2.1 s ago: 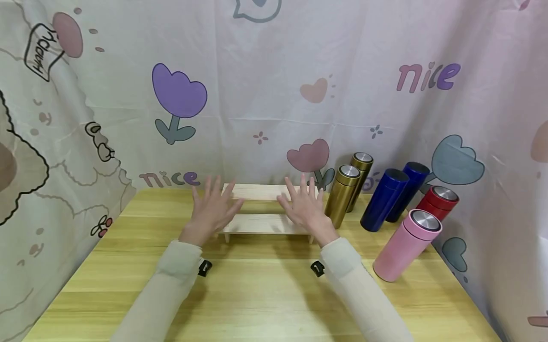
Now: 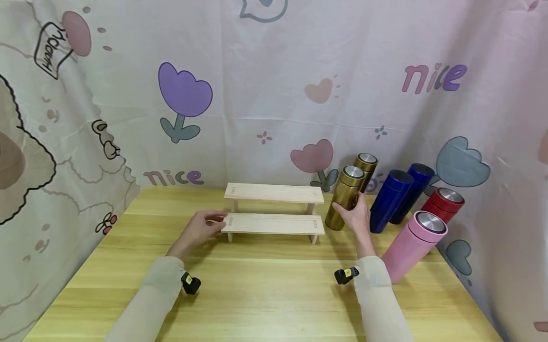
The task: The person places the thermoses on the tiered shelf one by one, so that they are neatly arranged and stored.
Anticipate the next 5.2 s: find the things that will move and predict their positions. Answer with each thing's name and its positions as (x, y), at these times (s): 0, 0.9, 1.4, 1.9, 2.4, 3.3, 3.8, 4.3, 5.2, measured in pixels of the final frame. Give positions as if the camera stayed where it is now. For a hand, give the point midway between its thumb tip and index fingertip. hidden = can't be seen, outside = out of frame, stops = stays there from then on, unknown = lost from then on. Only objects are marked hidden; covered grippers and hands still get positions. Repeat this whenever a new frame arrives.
gold thermos: (344, 198) (344, 198) (346, 191) (348, 182) (347, 171) (319, 159) (299, 157) (281, 156) (253, 158)
right hand: (342, 197) (343, 197) (344, 190) (346, 181) (345, 169) (315, 157) (294, 155) (276, 154) (245, 158)

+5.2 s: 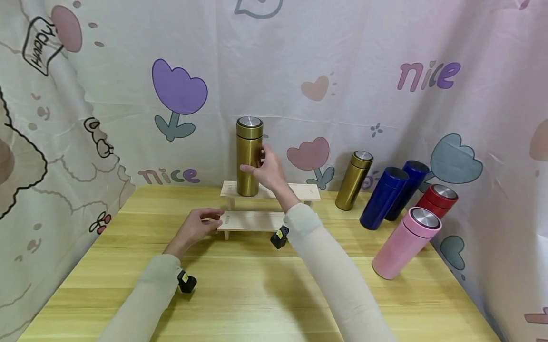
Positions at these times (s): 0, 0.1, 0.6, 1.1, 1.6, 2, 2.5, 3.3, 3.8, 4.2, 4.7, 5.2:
right hand: (241, 156) (240, 156) (237, 155) (238, 154) (238, 154) (237, 155) (237, 155) (270, 173) (300, 174) (314, 179) (338, 185) (363, 193)

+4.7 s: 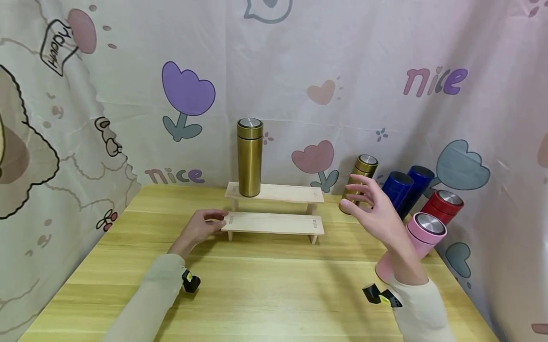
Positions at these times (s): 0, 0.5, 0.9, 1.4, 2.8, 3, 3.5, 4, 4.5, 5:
pink thermos: (414, 245) (414, 245) (414, 245) (414, 245) (410, 249) (410, 249) (399, 237) (384, 216) (369, 201) (350, 187)
right hand: (343, 188) (368, 196) (396, 199) (420, 209) (411, 243) (410, 242) (398, 230) (382, 208) (366, 191) (344, 178)

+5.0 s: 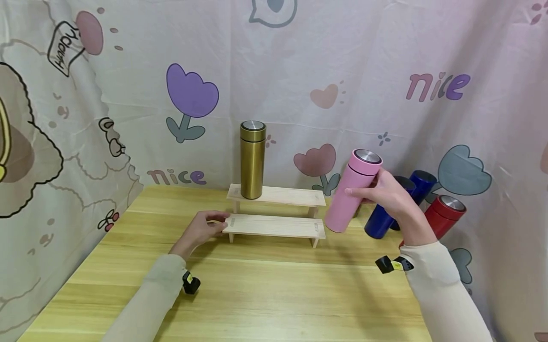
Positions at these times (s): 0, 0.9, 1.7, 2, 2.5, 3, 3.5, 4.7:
pink thermos: (353, 190) (318, 173) (297, 162) (292, 163) (289, 163) stops
right hand: (346, 181) (312, 164) (290, 154) (284, 154) stops

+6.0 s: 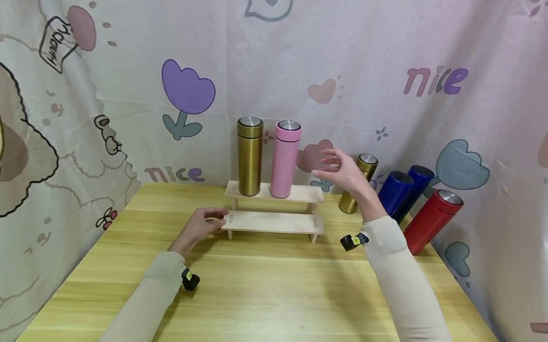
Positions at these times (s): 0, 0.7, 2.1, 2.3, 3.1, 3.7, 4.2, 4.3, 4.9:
right hand: (314, 161) (340, 173) (375, 186) (380, 187) (399, 194) (399, 203) (392, 203) stops

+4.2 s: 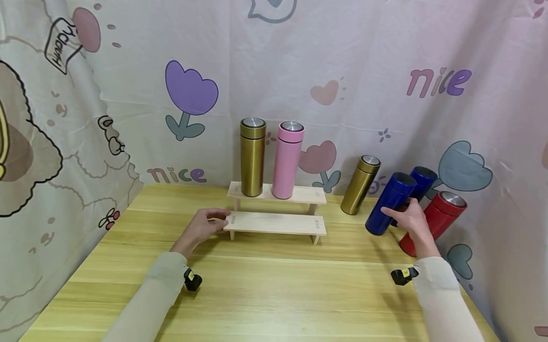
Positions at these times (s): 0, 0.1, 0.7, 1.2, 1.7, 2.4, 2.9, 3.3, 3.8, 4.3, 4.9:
blue thermos: (390, 203) (390, 203) (390, 204) (391, 204) (391, 204) (387, 203) (377, 198) (370, 194) (364, 190) (361, 184) (359, 177)
right hand: (395, 204) (394, 204) (395, 202) (395, 202) (394, 200) (390, 197) (380, 192) (371, 188) (364, 182) (361, 174) (359, 167)

